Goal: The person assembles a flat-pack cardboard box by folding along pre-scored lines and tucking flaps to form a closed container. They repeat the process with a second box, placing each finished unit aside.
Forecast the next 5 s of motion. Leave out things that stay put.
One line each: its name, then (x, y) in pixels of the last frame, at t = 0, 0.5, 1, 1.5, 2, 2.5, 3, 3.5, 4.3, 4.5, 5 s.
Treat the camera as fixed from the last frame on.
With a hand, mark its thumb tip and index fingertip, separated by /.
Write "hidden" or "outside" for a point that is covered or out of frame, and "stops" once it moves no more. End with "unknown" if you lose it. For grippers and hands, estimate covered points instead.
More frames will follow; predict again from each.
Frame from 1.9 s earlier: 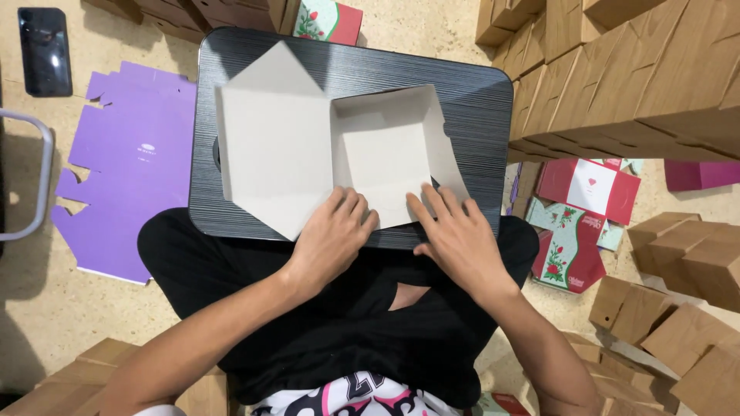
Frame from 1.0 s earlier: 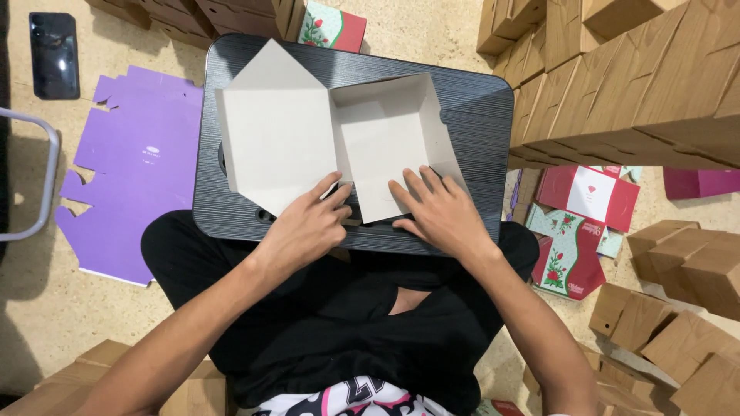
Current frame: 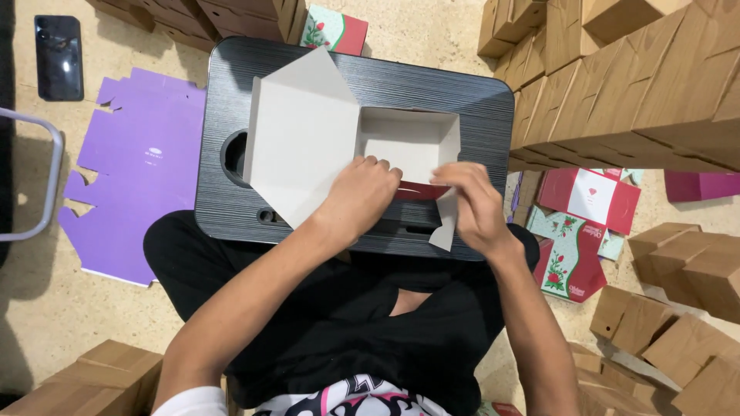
red and mint rose-print cardboard box: (376, 148) (377, 150) (379, 152) (378, 153) (379, 154) (378, 149) (383, 153) (376, 155) (389, 137) (399, 128) (403, 126)
left hand: (376, 187)/(389, 180) (380, 192)/(396, 178) (377, 192)/(390, 181) (377, 193)/(392, 181) (385, 194)/(394, 183) (394, 190)/(405, 178) (334, 269)/(357, 235) (367, 215)/(375, 205) (392, 199)/(400, 180) (374, 174)/(379, 161) (362, 146)/(352, 101)
right hand: (460, 184)/(433, 183) (449, 214)/(439, 209) (456, 192)/(460, 177) (442, 192)/(430, 184) (439, 197)/(422, 189) (430, 193)/(421, 181) (423, 181)/(432, 198) (415, 185)/(422, 202) (400, 201)/(399, 211) (387, 211)/(382, 209) (451, 157)/(463, 140)

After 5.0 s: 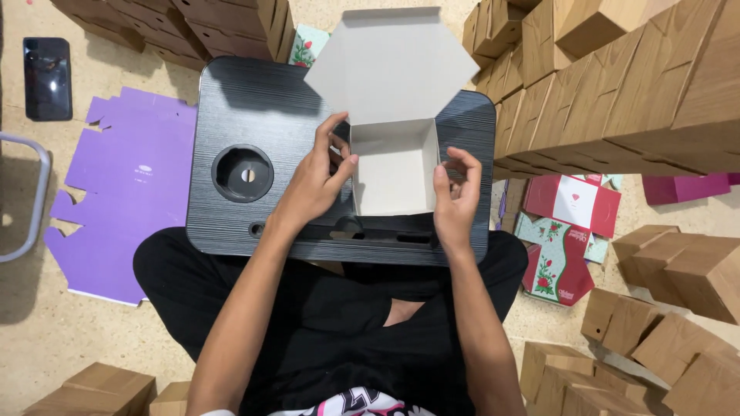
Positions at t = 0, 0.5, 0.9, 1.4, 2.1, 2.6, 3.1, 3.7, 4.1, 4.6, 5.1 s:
red and mint rose-print cardboard box: (393, 139) (394, 138) (397, 134) (401, 135) (409, 159) (407, 154) (396, 152) (394, 147) (392, 148) (392, 149) (384, 151)
left hand: (354, 158)/(343, 116) (354, 150)/(332, 98) (343, 130)/(329, 93) (320, 92)/(316, 52) (350, 177)/(353, 127) (362, 193)/(360, 142) (364, 196)/(364, 158) (356, 185)/(362, 172) (352, 180)/(339, 141) (357, 176)/(346, 131) (350, 168)/(340, 130)
right hand: (440, 167)/(451, 150) (437, 155)/(441, 138) (448, 141)/(457, 117) (478, 113)/(472, 94) (434, 163)/(459, 116) (448, 170)/(443, 144) (422, 197)/(431, 161) (419, 191)/(416, 175) (446, 157)/(465, 124) (435, 156)/(444, 126) (395, 219)/(438, 127)

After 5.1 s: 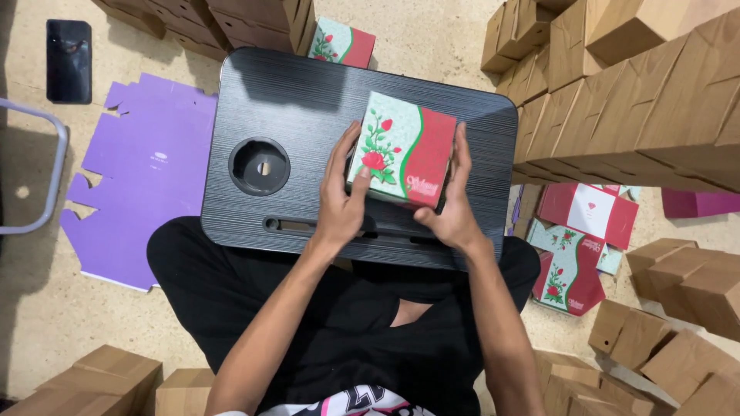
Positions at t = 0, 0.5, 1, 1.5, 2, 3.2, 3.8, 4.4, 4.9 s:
red and mint rose-print cardboard box: (402, 153) (393, 158) (401, 69) (363, 3) (347, 26) (357, 36) stops
left hand: (366, 167)/(357, 128) (351, 166)/(348, 133) (313, 150)/(314, 116) (363, 188)/(360, 162) (366, 186)/(360, 167) (365, 195)/(359, 180) (375, 193)/(374, 181) (368, 187)/(369, 178) (367, 184)/(369, 174)
right hand: (409, 222)/(458, 130) (402, 241)/(412, 139) (413, 151)/(443, 45) (378, 54)/outside (372, 80)/(362, 14) (448, 121)/(439, 114) (530, 295)/(560, 279) (533, 286)/(557, 271) (527, 282)/(533, 261)

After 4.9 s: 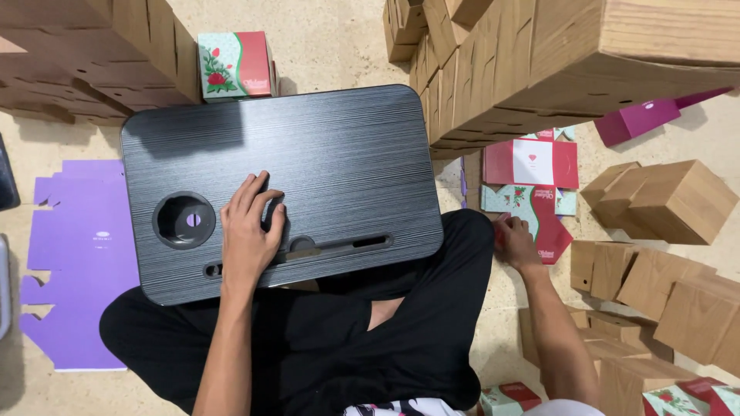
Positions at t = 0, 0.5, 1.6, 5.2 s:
right hand: (493, 247)/(493, 225) (526, 240)/(548, 264) (542, 235)/(563, 248) unknown

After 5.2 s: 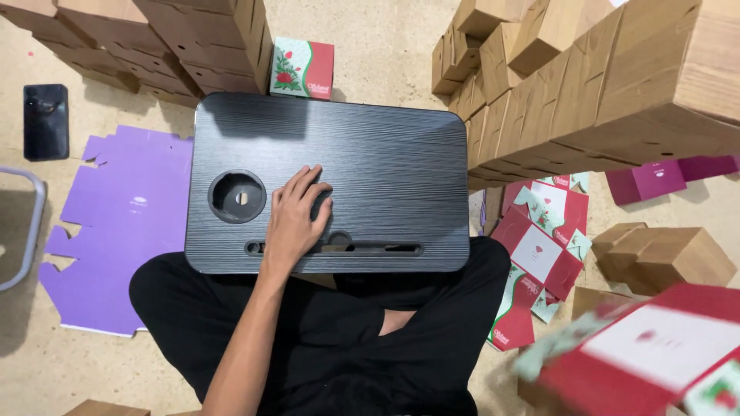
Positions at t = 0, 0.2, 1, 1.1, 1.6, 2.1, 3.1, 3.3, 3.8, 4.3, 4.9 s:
flat rose-print box blank with white inside: hidden (636, 371) (378, 232) (376, 232) (360, 238) (360, 239) (361, 237) stops
left hand: (329, 201)/(331, 191) (331, 201)/(331, 191) (300, 186)/(320, 186) (304, 186)/(310, 179) (346, 218)/(333, 187) (347, 213)/(341, 179) (342, 153)/(337, 138) (341, 152)/(337, 139) (336, 151)/(334, 137) (336, 152)/(335, 137) (368, 170)/(372, 140)

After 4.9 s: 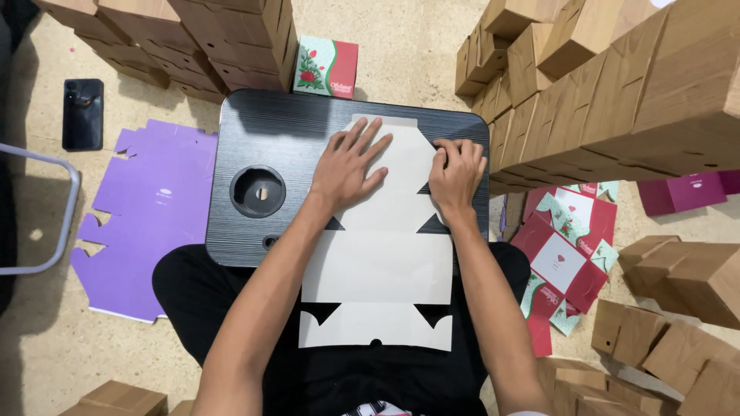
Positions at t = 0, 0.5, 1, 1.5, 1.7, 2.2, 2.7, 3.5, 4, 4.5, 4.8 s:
left hand: (386, 168)/(391, 137) (388, 170)/(397, 141) (390, 178)/(413, 149) (403, 182)/(417, 151) (403, 181)/(416, 150) (398, 165)/(406, 139) (392, 166)/(403, 150) (370, 144)/(364, 108) (357, 134)/(355, 117) (363, 137)/(338, 103) (343, 131)/(317, 99)
right hand: (442, 151)/(435, 148) (447, 142)/(431, 143) (449, 150)/(426, 133) (454, 149)/(430, 131) (456, 142)/(429, 131) (408, 171)/(402, 151) (387, 177)/(407, 156) (340, 206)/(369, 166) (351, 199)/(351, 180) (355, 197)/(359, 176) (355, 192)/(351, 167)

